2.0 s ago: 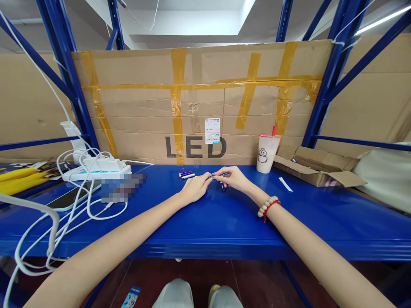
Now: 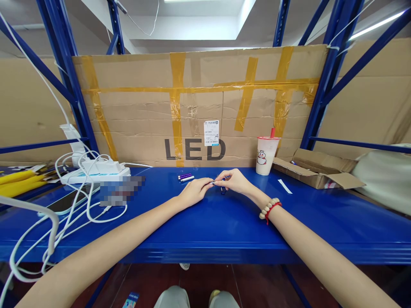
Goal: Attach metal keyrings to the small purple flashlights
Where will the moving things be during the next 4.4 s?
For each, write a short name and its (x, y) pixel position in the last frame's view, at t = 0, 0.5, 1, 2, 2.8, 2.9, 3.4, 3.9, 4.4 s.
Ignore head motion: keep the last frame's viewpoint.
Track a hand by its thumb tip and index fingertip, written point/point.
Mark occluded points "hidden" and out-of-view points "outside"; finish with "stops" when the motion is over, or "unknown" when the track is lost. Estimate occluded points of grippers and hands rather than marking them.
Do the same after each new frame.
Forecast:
left hand: (212, 184)/(215, 187) (212, 182)/(215, 179) (211, 182)/(213, 181) (212, 182)/(217, 177) (207, 179)/(209, 182) (208, 180)/(210, 183) (210, 182)/(211, 186) stops

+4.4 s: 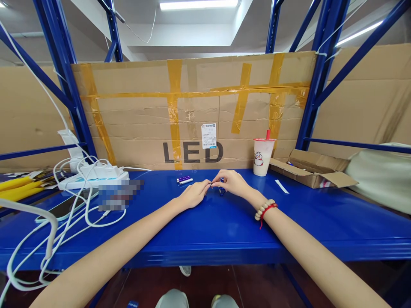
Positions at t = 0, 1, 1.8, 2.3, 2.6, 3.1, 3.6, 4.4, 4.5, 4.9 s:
left hand: (210, 185)/(210, 191) (209, 183)/(209, 189) (210, 184)/(212, 188) (210, 184)/(210, 189) (210, 184)/(212, 187) (209, 182)/(213, 180) (209, 182)/(210, 185) (208, 182)/(211, 183) (208, 182)/(212, 185) (209, 184)/(212, 186)
right hand: (212, 184)/(214, 184) (212, 183)/(212, 182) (212, 182)/(213, 181) (211, 182)/(214, 183) (209, 182)/(214, 184) (210, 176)/(212, 182) (211, 176)/(212, 181) (210, 181)/(208, 177) (211, 182)/(210, 179) (210, 184)/(212, 183)

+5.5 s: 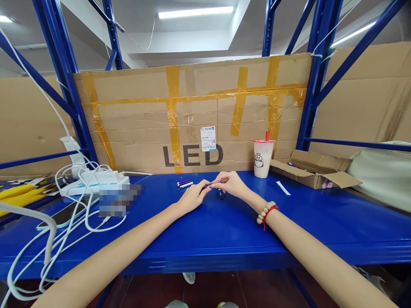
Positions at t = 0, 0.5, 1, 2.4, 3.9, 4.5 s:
left hand: (210, 188)/(212, 189) (208, 191)/(209, 192) (208, 190)/(210, 191) (207, 188)/(209, 188) (210, 187)/(213, 182) (210, 186)/(211, 174)
right hand: (210, 187)/(213, 186) (205, 189)/(212, 190) (205, 189)/(208, 189) (210, 188)/(210, 187) (213, 179)/(218, 188) (210, 179)/(213, 188)

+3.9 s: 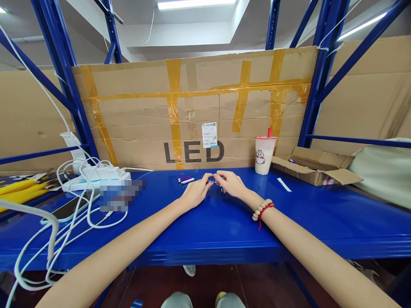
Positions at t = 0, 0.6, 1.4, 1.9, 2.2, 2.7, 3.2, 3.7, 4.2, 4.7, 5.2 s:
left hand: (212, 183)/(214, 178) (211, 182)/(213, 170) (209, 181)/(213, 182) (209, 180)/(210, 184) (208, 179)/(209, 183) (211, 180)/(214, 181) (210, 181)/(213, 183) (211, 183)/(213, 187) (212, 185)/(214, 190) (212, 185)/(214, 188) (211, 184)/(214, 184)
right hand: (215, 175)/(220, 184) (211, 175)/(214, 184) (212, 178)/(213, 186) (211, 177)/(214, 185) (211, 177)/(211, 178) (213, 179)/(213, 178) (212, 179)/(213, 178) (214, 181)/(216, 181) stops

